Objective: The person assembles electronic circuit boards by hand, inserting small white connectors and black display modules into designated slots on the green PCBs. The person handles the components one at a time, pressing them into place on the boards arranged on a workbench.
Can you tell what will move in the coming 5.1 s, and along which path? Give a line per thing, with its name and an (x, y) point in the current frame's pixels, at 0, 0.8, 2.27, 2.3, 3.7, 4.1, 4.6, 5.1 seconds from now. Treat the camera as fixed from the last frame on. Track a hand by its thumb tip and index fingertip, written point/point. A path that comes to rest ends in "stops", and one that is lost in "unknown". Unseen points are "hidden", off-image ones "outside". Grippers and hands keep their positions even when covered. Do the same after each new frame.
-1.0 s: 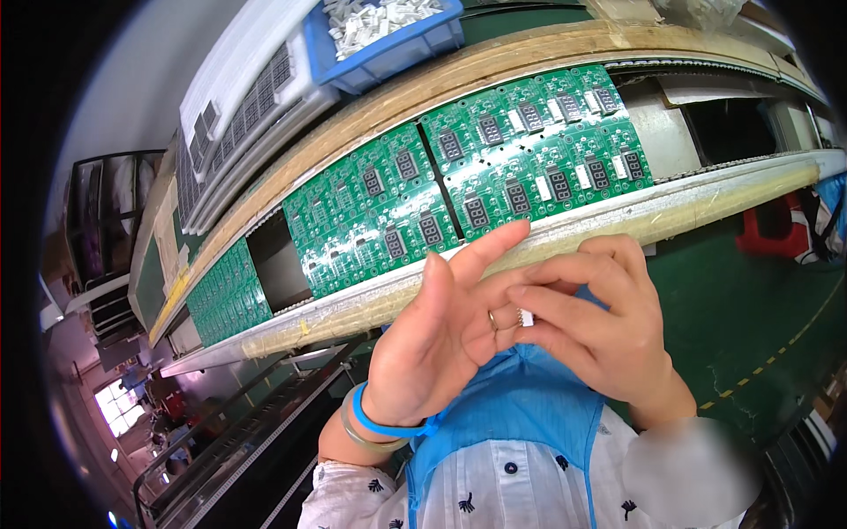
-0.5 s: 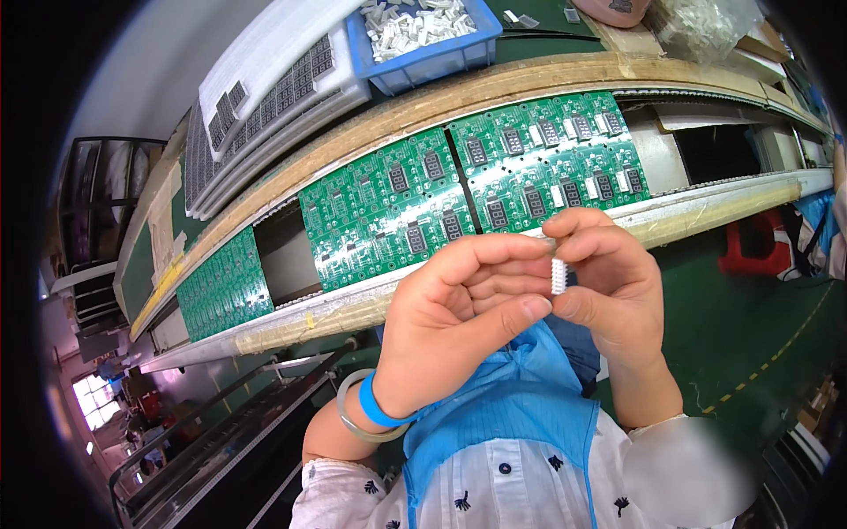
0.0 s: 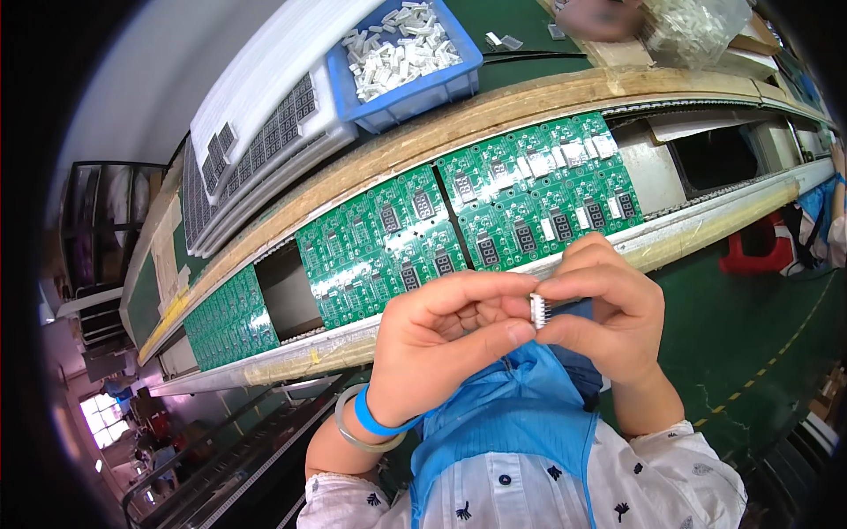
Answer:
small white connector: (537, 311) (536, 276) (485, 183) stops
small white connector: hidden hidden hidden hidden (463, 28) (507, 109) (529, 131) (529, 131)
small white connector: hidden hidden hidden hidden hidden hidden (528, 194) (507, 234)
small white connector: hidden hidden hidden hidden (354, 60) (413, 159) (424, 203) (434, 242)
left hand: (518, 337)/(524, 274) (527, 306)/(529, 254) (467, 198)/(469, 167) (465, 195)/(466, 164) (328, 57)/(359, 48) (376, 107)/(416, 124) (522, 187)/(521, 184) (498, 248)/(497, 219)
right hand: (531, 341)/(537, 293) (533, 311)/(542, 249) (583, 239)/(592, 205) (585, 237)/(592, 204) (462, 29)/(455, 22) (510, 117)/(494, 97) (546, 203)/(538, 166) (580, 216)/(580, 188)

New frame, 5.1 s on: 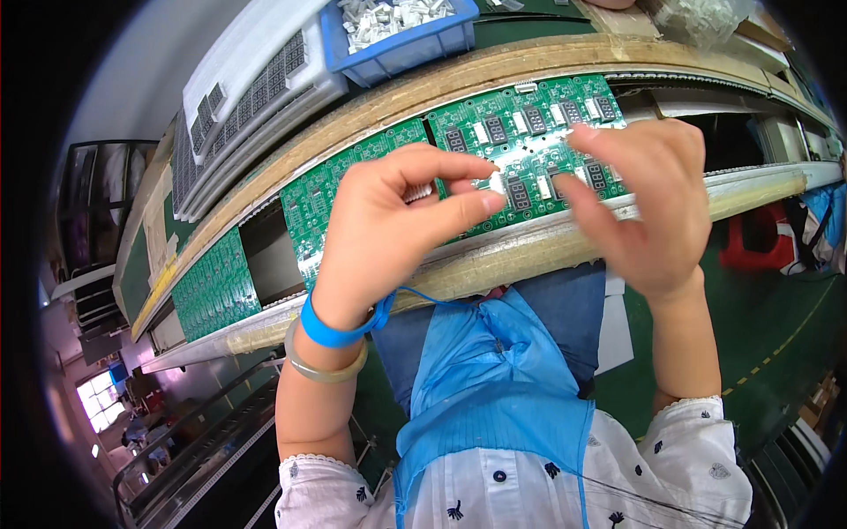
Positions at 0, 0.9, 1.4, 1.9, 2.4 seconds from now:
small white connector: (525, 87) (525, 87) (525, 87) (524, 87) (423, 146)
small white connector: (418, 193) hidden hidden (394, 187) hidden
left hand: (488, 201)/(488, 171) (487, 217)/(492, 187) (492, 217)/(492, 190) (458, 163)/(454, 162) (404, 146)/(436, 131)
right hand: (578, 170)/(578, 130) (609, 169)/(627, 125) (612, 169)/(628, 127) (539, 83)/(537, 73) (461, 149)/(445, 132)

